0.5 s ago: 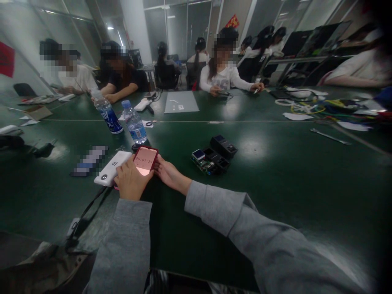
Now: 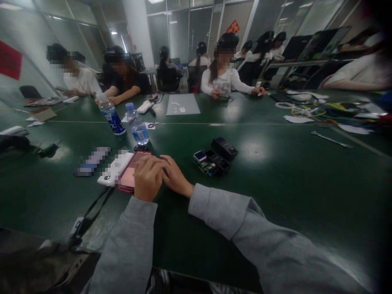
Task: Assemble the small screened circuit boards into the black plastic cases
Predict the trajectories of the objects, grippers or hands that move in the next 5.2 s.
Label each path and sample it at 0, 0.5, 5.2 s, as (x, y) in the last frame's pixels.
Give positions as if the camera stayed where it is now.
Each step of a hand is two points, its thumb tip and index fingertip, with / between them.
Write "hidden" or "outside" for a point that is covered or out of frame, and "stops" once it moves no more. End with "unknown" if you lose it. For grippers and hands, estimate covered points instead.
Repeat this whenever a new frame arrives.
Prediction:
left hand: (159, 167)/(162, 166) (191, 196)/(188, 208) unknown
right hand: (159, 170)/(154, 159) (148, 181)/(136, 175) (158, 166)/(147, 158)

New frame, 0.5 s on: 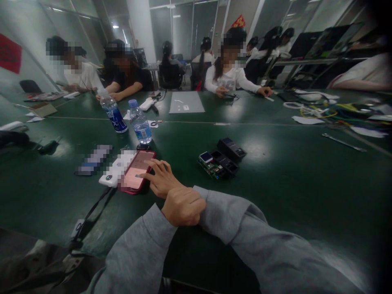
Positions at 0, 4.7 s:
right hand: (151, 182)/(139, 176) (161, 166)/(150, 158)

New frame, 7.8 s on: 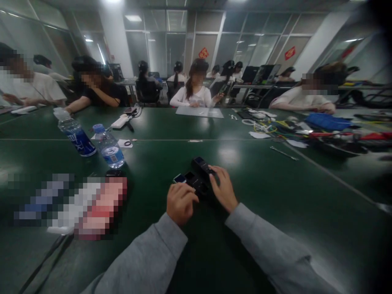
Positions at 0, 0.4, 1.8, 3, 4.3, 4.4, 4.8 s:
black plastic case: (197, 184) (196, 184) (202, 179) (183, 188) (184, 180) (185, 179) (184, 177)
left hand: (194, 195)/(198, 201) (178, 177)/(175, 171) (174, 175)/(179, 173) (174, 175)/(175, 171) (174, 175)/(174, 169) (174, 174)/(174, 169) (174, 169)/(175, 165)
right hand: (217, 173)/(212, 165) (197, 189)/(192, 179) (203, 186)/(204, 173) (183, 203)/(183, 182) (189, 189)/(190, 179) (189, 188)/(191, 179) (188, 184)/(190, 176)

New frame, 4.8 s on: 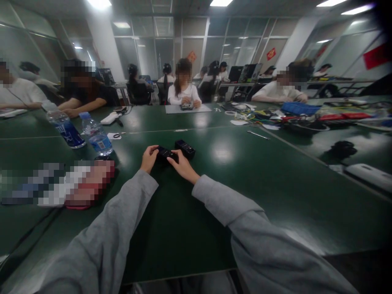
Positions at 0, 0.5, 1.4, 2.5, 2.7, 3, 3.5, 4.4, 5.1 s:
left hand: (157, 149)/(158, 146) (157, 145)/(160, 146) (158, 147)/(159, 150) (159, 148)/(161, 150) (159, 148)/(162, 150) (159, 148)/(162, 150) (159, 148)/(162, 150) (156, 145)/(160, 148) (152, 144)/(150, 149)

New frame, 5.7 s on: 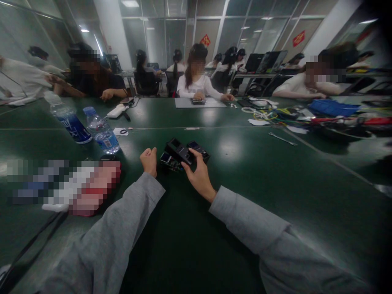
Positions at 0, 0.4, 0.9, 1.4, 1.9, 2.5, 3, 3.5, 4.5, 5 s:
black plastic case: (179, 152) (189, 150) (182, 158) (175, 163) (177, 156) stops
right hand: (184, 163)/(189, 149) (191, 158)/(197, 148) (188, 158)/(186, 154) (183, 162)/(177, 159) (171, 183)/(162, 171) (173, 180)/(167, 170) stops

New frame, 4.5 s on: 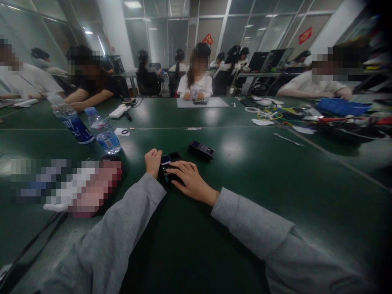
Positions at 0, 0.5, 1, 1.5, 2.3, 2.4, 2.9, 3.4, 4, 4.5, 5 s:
black plastic case: (175, 158) (175, 158) (175, 158) (175, 158) (175, 158) (175, 158) (175, 158) (183, 185) (180, 214) (183, 219) (183, 216)
black plastic case: (201, 150) (201, 150) (201, 150) (201, 150) (199, 150) (198, 149) (211, 147) (210, 152) (207, 170) stops
small circuit board with screen: hidden hidden hidden hidden hidden hidden (195, 150) (195, 151) (194, 165) stops
left hand: (161, 152)/(155, 158) (161, 152)/(155, 158) (161, 152)/(155, 158) (161, 152)/(155, 158) (162, 151)/(156, 158) (162, 151)/(156, 158) (160, 151)/(155, 158) (180, 169)/(178, 157) (180, 181)/(180, 168) (177, 177)/(179, 168) (180, 182)/(179, 167)
right hand: (174, 181)/(167, 171) (174, 181)/(167, 171) (173, 181)/(167, 171) (175, 179)/(167, 169) (203, 156)/(204, 145) (202, 155)/(203, 143) (215, 148)/(218, 140) (199, 161)/(197, 152) (197, 182)/(195, 168) stops

